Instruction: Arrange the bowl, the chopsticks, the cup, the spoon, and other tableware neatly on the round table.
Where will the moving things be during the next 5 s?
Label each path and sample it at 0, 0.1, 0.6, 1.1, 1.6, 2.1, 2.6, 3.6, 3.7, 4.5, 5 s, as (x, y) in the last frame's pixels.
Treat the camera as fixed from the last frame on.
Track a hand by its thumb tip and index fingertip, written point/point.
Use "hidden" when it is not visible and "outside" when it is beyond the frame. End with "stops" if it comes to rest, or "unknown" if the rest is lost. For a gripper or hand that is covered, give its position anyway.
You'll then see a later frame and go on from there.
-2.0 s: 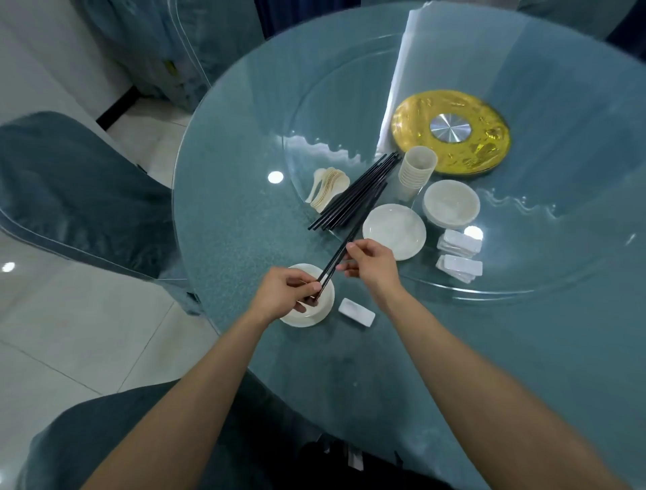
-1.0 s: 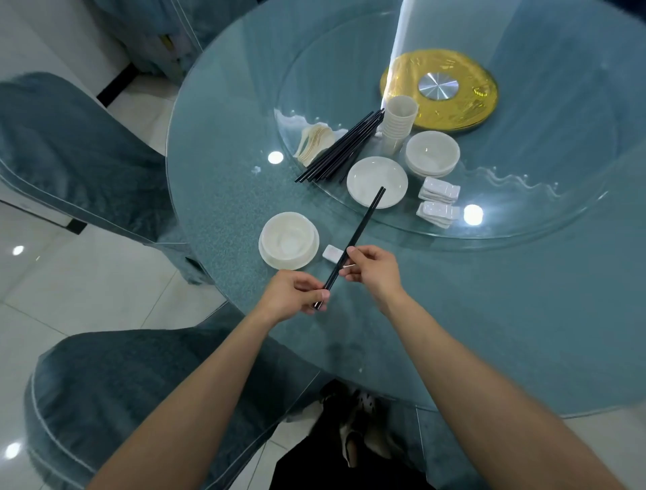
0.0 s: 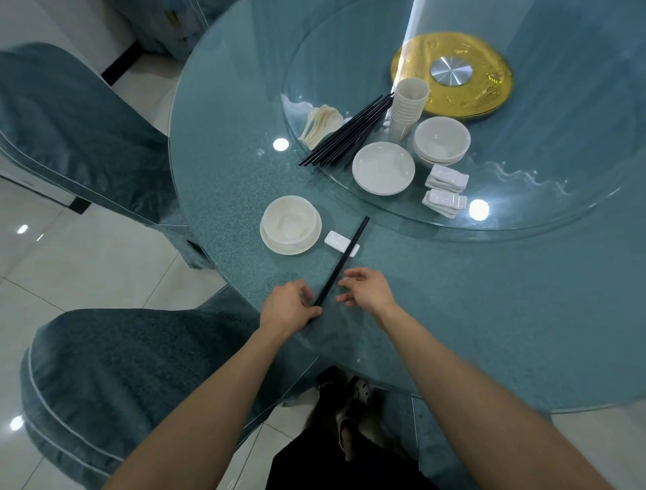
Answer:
stack of white cups: (408, 105) (408, 105) (408, 105) (408, 105) (408, 105) (389, 98) (380, 110) (399, 108) stops
white cup: hidden hidden hidden hidden hidden hidden (400, 130) (440, 129) (430, 132) (346, 199) (350, 209)
left hand: (320, 310)/(310, 302) (319, 310)/(308, 301) (321, 288)/(312, 283) (339, 198)/(332, 195) (410, 126)/(395, 85) (398, 106)/(379, 80) (385, 109)/(365, 98) (398, 123)/(381, 95) (393, 112)/(381, 96) (356, 216)/(348, 186) (360, 203)/(346, 180)
right hand: (346, 283)/(346, 278) (346, 284)/(347, 279) (368, 262)/(364, 259) (385, 205)/(381, 202) (421, 153)/(417, 150) (417, 141)/(415, 145) (418, 121)/(403, 137) (459, 124)/(454, 137) (450, 126)/(446, 139) (405, 172)/(395, 183) (402, 163)/(393, 174)

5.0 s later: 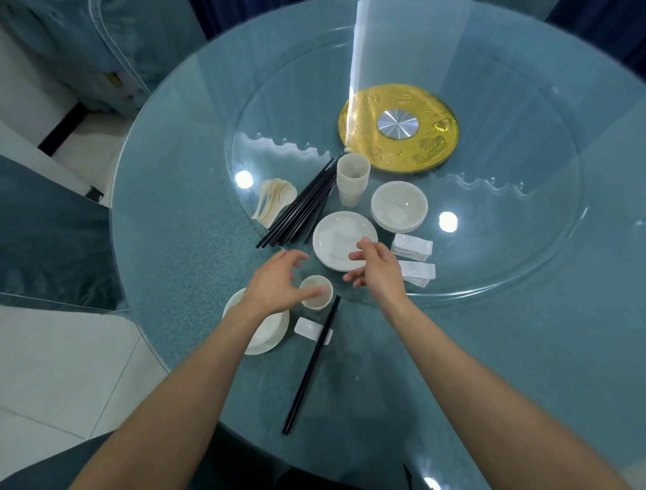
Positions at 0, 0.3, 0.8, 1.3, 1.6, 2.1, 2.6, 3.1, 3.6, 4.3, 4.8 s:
white soup spoon: hidden (262, 195) (261, 195) (268, 197) (318, 237) (332, 271) (307, 306) (302, 330) stops
left hand: (326, 288)/(308, 260) (268, 231)/(264, 231) (254, 215)/(245, 217) (255, 216)/(253, 216) (289, 245)/(286, 244) (309, 296)/(308, 287) (296, 338)/(294, 336) (290, 357)/(290, 356) (293, 356)/(288, 355) (292, 359)/(282, 355) (292, 356)/(289, 358)
right hand: (363, 241)/(356, 250) (353, 226)/(346, 234) (348, 218)/(340, 228) (327, 227)/(325, 233) (334, 226)/(337, 236) (356, 264)/(359, 267) (345, 298)/(344, 300) (358, 316)/(357, 320) (365, 318)/(364, 323) (390, 344)/(389, 343) (385, 362)/(384, 360)

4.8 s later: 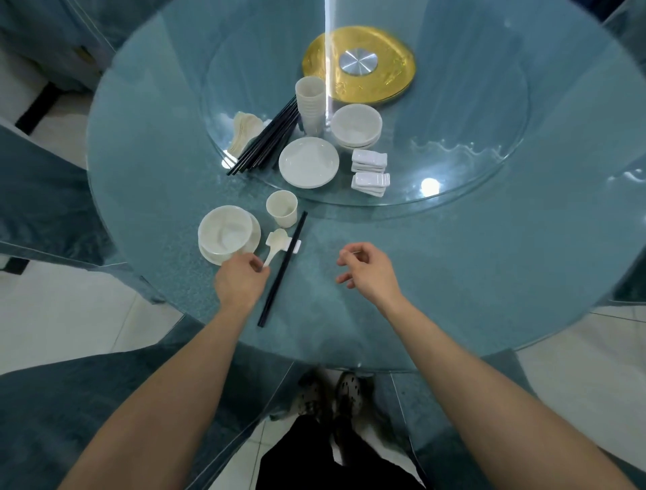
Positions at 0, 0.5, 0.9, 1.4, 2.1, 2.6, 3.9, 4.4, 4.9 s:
left hand: (265, 266)/(262, 268) (265, 265)/(261, 267) (264, 268)/(256, 267) (288, 277)/(268, 247) (354, 317)/(324, 278) (425, 385)/(378, 338) outside/(590, 314) (574, 274)/(520, 265) (488, 224)/(450, 229)
right hand: (345, 254)/(345, 255) (344, 253)/(344, 254) (341, 251)/(346, 248) (357, 278)/(381, 245) (464, 330)/(481, 285) (518, 378)/(519, 322) outside outside/(616, 220) (529, 200)/(504, 180)

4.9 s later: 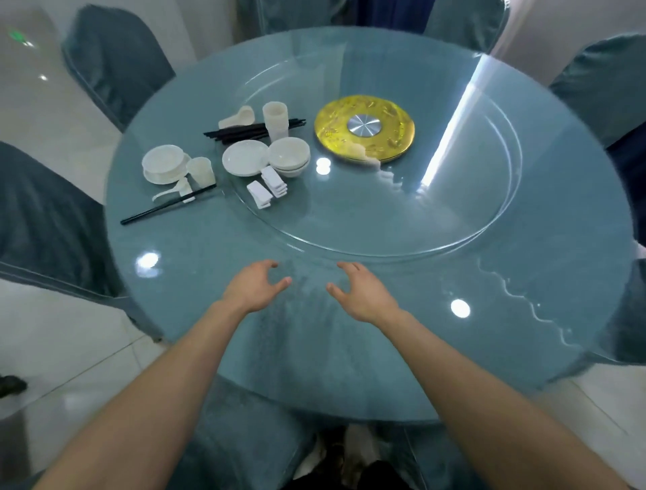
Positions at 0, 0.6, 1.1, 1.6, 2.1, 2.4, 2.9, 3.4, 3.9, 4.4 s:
left hand: (290, 279)/(274, 266) (269, 260)/(255, 252) (274, 269)/(259, 236) (275, 268)/(259, 236) (274, 268)/(259, 236) (274, 268)/(259, 236) (273, 270)/(258, 239) (248, 239)/(232, 218) (249, 235)/(238, 214) (269, 218)/(265, 219)
right hand: (330, 285)/(342, 264) (310, 246)/(317, 223) (293, 239)/(293, 217) (312, 241)/(309, 225) (327, 240)/(339, 222) (335, 235)/(345, 223) (323, 233)/(331, 226) (315, 231)/(320, 224) (307, 226)/(311, 219) (302, 219)/(306, 211)

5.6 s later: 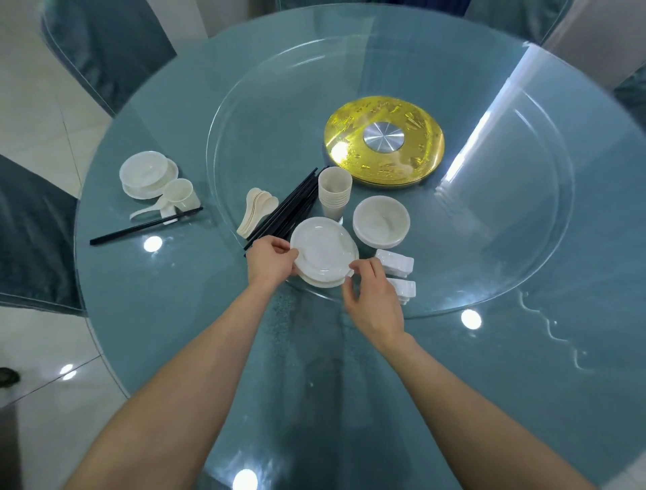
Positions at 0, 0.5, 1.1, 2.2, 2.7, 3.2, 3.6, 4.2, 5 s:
small white plate: (324, 249) (303, 309) (235, 365) (223, 358) stops
small white bowl: (382, 220) (382, 220) (382, 220) (382, 220) (382, 220) (379, 218) (386, 208) (408, 203) (392, 201)
small white bowl: hidden hidden hidden hidden hidden hidden hidden (382, 212) (322, 218)
left hand: (292, 255)/(289, 251) (266, 308)/(259, 308) (208, 361)/(207, 350) (251, 289)/(253, 280) (294, 259)/(296, 252) (307, 246)/(310, 239) (314, 245)/(318, 236) (358, 218)/(353, 214) (296, 222)/(291, 222)
right hand: (350, 278)/(353, 268) (337, 300)/(336, 281) (276, 362)/(278, 343) (322, 283)/(329, 265) (361, 241)/(391, 219) (350, 241)/(399, 191) (359, 225)/(409, 184) (376, 219)/(429, 193) (361, 219)/(421, 189)

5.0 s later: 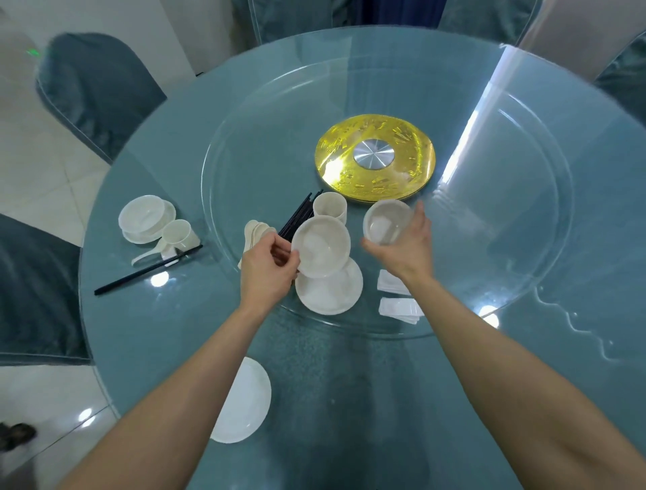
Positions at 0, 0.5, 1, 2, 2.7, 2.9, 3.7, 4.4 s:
small white bowl: (389, 223) (378, 239) (375, 262) (375, 262) (375, 262) (375, 262) hidden hidden
small white bowl: (321, 245) (312, 246) (316, 265) (297, 261) (289, 268) (287, 271) (238, 341) (238, 387)
small white bowl: (322, 251) (313, 251) (330, 267) (360, 248) (385, 234) (383, 237) (377, 244) (377, 244)
left hand: (296, 252)/(290, 254) (282, 257)/(279, 255) (295, 279)/(297, 277) (305, 282)/(289, 244) (301, 289)/(281, 242) (299, 293)/(278, 246) (251, 380)/(224, 306) (246, 433)/(232, 349)
right hand: (360, 241)/(417, 203) (360, 236)/(408, 214) (335, 239)/(320, 248) (384, 222)/(361, 233) (407, 220)/(413, 232) (398, 230)/(419, 232) (262, 331)/(264, 326) (265, 373)/(267, 376)

